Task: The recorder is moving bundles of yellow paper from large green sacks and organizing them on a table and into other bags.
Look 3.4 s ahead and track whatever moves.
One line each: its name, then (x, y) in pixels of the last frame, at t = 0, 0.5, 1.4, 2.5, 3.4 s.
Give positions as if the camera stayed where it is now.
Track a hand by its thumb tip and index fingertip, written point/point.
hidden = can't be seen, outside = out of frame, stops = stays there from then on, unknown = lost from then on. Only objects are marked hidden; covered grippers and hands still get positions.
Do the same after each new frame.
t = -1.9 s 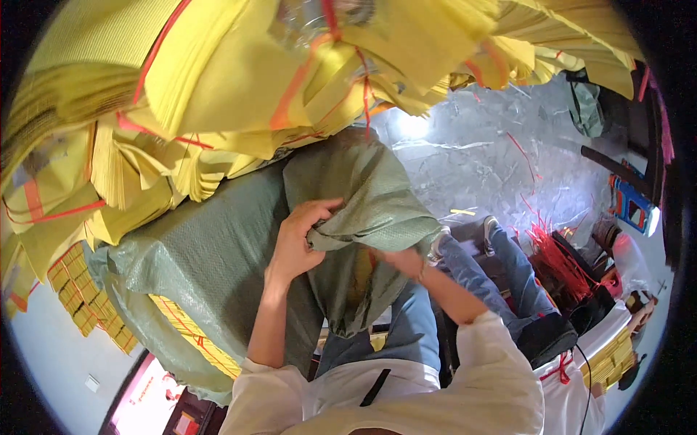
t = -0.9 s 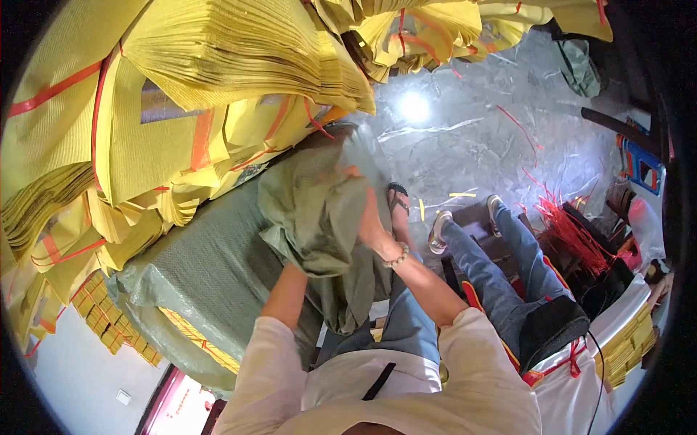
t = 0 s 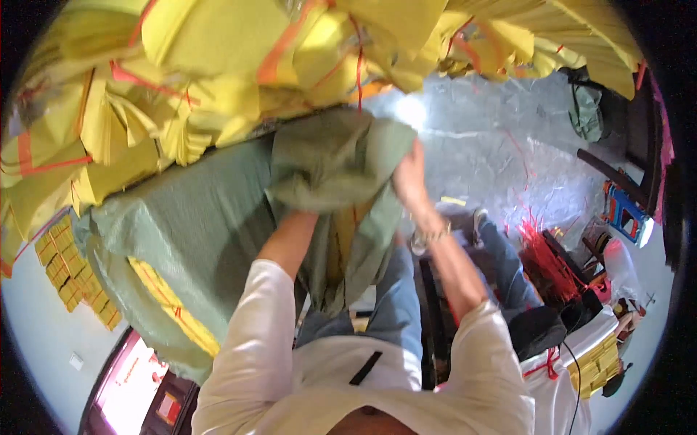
green woven sack: (340, 201) (331, 207) (361, 208) (369, 225) (356, 241)
left hand: (340, 158)/(335, 147) (294, 161)/(291, 147) (350, 295)/(350, 287) (358, 331)/(349, 325) (345, 335)/(340, 323)
right hand: (393, 142)/(390, 124) (417, 132)/(415, 115) (395, 287)/(397, 280) (341, 270)/(335, 258) (317, 285)/(321, 277)

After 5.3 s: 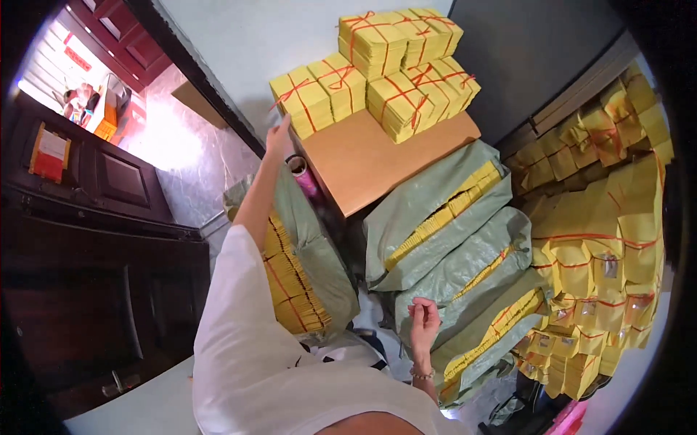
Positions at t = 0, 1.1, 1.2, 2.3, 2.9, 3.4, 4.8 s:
yellow paper bundle tied with red ribbon: (301, 101) (304, 115) (304, 116) (483, 281) (490, 385) (468, 370) hidden
yellow paper bundle tied with red ribbon: (339, 85) (339, 85) (339, 85) (339, 85) (339, 85) (339, 85) (333, 104)
left hand: (286, 117)/(287, 129) (278, 113)/(268, 127) (277, 111)/(276, 123) (453, 251)/(453, 241) (492, 355)/(493, 345) (446, 288)/(450, 281) (315, 101)/(298, 101)
right hand: (420, 305)/(416, 303) (361, 208)/(360, 202) (358, 196)/(357, 190) (478, 306)/(499, 305) (487, 396)/(483, 409) (464, 368)/(458, 376) (375, 149)/(376, 147)

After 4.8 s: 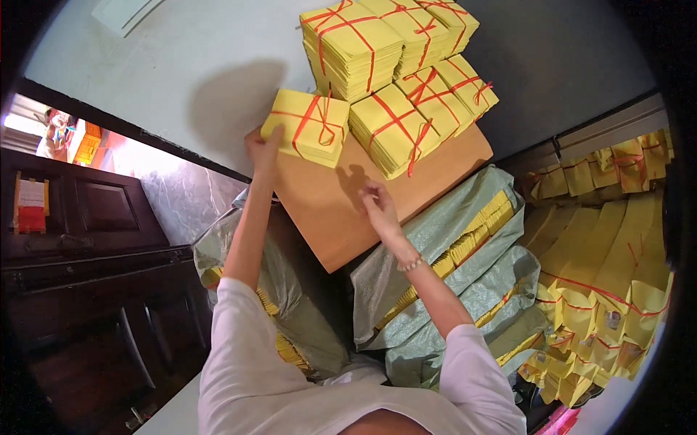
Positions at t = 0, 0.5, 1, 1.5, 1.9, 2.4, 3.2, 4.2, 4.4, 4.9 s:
yellow paper bundle tied with red ribbon: (307, 127) (306, 152) (464, 309) (487, 348) (502, 356) stops
yellow paper bundle tied with red ribbon: (351, 49) (351, 49) (351, 49) (351, 49) (351, 49) (330, 57) (311, 132) (450, 370) stops
left hand: (284, 127)/(265, 124) (269, 167)/(270, 158) (438, 324)/(436, 300) (467, 318)/(467, 296) (331, 67)/(315, 74) (310, 61)/(320, 66) (293, 175)/(293, 149) (426, 396)/(427, 382) (419, 398)/(419, 396) (371, 154)/(352, 156)
right hand: (361, 192)/(364, 183) (321, 190)/(348, 168) (472, 343)/(481, 333) (497, 377)/(501, 373) (484, 322)/(494, 313) (419, 200)/(428, 183) (342, 208)/(418, 150) (474, 388)/(467, 375) (495, 395)/(495, 386) (444, 201)/(464, 179)

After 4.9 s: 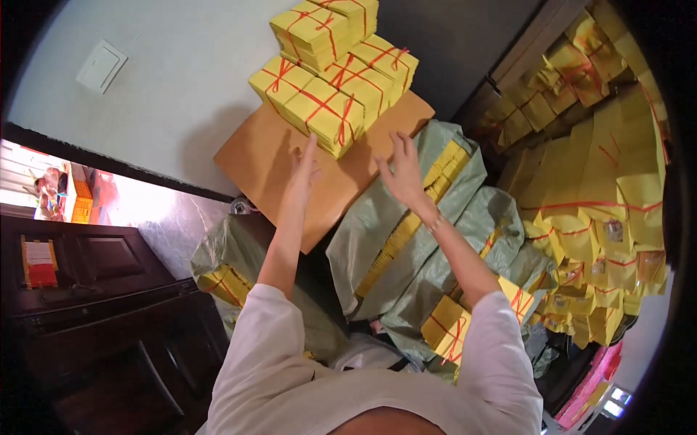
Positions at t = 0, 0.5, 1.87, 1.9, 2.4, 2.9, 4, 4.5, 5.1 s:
green woven sack: (511, 340) (511, 340) (511, 340) (511, 340) (511, 340) (491, 335) (509, 346) (517, 341) (518, 340)
yellow paper bundle tied with red ribbon: (326, 117) (311, 123) (524, 402) (524, 401) (524, 384) (514, 365) (510, 318) (523, 317) (526, 312)
left hand: (311, 139)/(303, 149) (306, 131)/(309, 136) (476, 401)/(488, 390) (479, 401)/(490, 392) (508, 357)/(508, 345) (491, 327)/(500, 310) (526, 300)/(524, 294) stops
right hand: (382, 158)/(395, 134) (323, 149)/(352, 128) (491, 424)/(512, 404) (492, 421)/(513, 403) (514, 395)/(510, 390) (506, 374)/(499, 379) (512, 305)/(493, 321) (514, 313)/(505, 305) (502, 314)/(496, 312)

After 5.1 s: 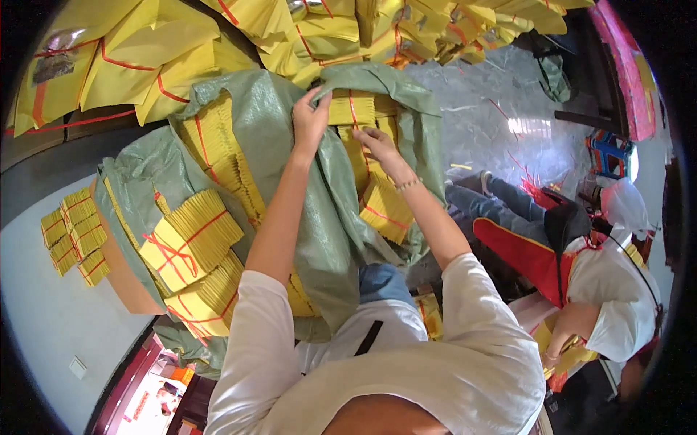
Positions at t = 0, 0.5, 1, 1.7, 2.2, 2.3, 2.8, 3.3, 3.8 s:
yellow paper bundle tied with red ribbon: (387, 209) (397, 214) (380, 184) (359, 157) stops
yellow paper bundle tied with red ribbon: (207, 296) (207, 296) (207, 296) (207, 296) (207, 296) (207, 296) (216, 285) (240, 344) (430, 236)
left hand: (331, 94)/(322, 87) (397, 191)/(369, 166) (400, 180)/(376, 145) (395, 156)/(379, 129) (241, 314)/(233, 300) (183, 320)/(169, 313) (198, 296)/(195, 284) (223, 346)/(205, 321) (397, 192)/(385, 145)
right hand: (360, 132)/(362, 130) (427, 206)/(423, 211) (410, 187)/(388, 176) (389, 151)/(369, 145) (372, 192)/(365, 183) (324, 227)/(314, 221) (238, 260)/(250, 244) (276, 377)/(305, 289) (454, 267)/(460, 230)

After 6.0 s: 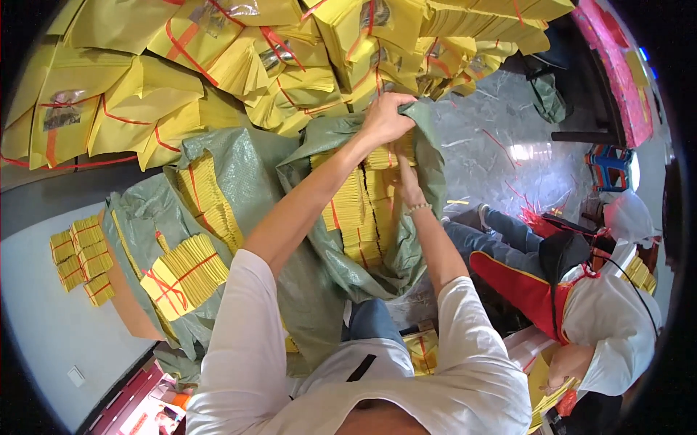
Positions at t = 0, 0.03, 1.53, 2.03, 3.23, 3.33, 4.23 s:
green woven sack: (365, 201) (363, 201) (288, 346) (288, 346) (381, 195) (380, 193) (385, 202)
yellow paper bundle tied with red ribbon: (184, 276) (184, 276) (181, 272) (252, 302) (404, 210) (399, 205) (396, 181)
left hand: (413, 117)/(417, 105) (412, 117)/(417, 106) (172, 285)/(178, 270) (221, 293)/(216, 255) (398, 297)/(412, 292) (396, 299)/(408, 295) (403, 303)/(417, 289)
right hand: (398, 146)/(393, 161) (397, 147)/(392, 160) (196, 265)/(214, 243) (297, 323)/(344, 253) (408, 208)/(438, 236) (400, 197)/(432, 229) (418, 203)/(419, 204)

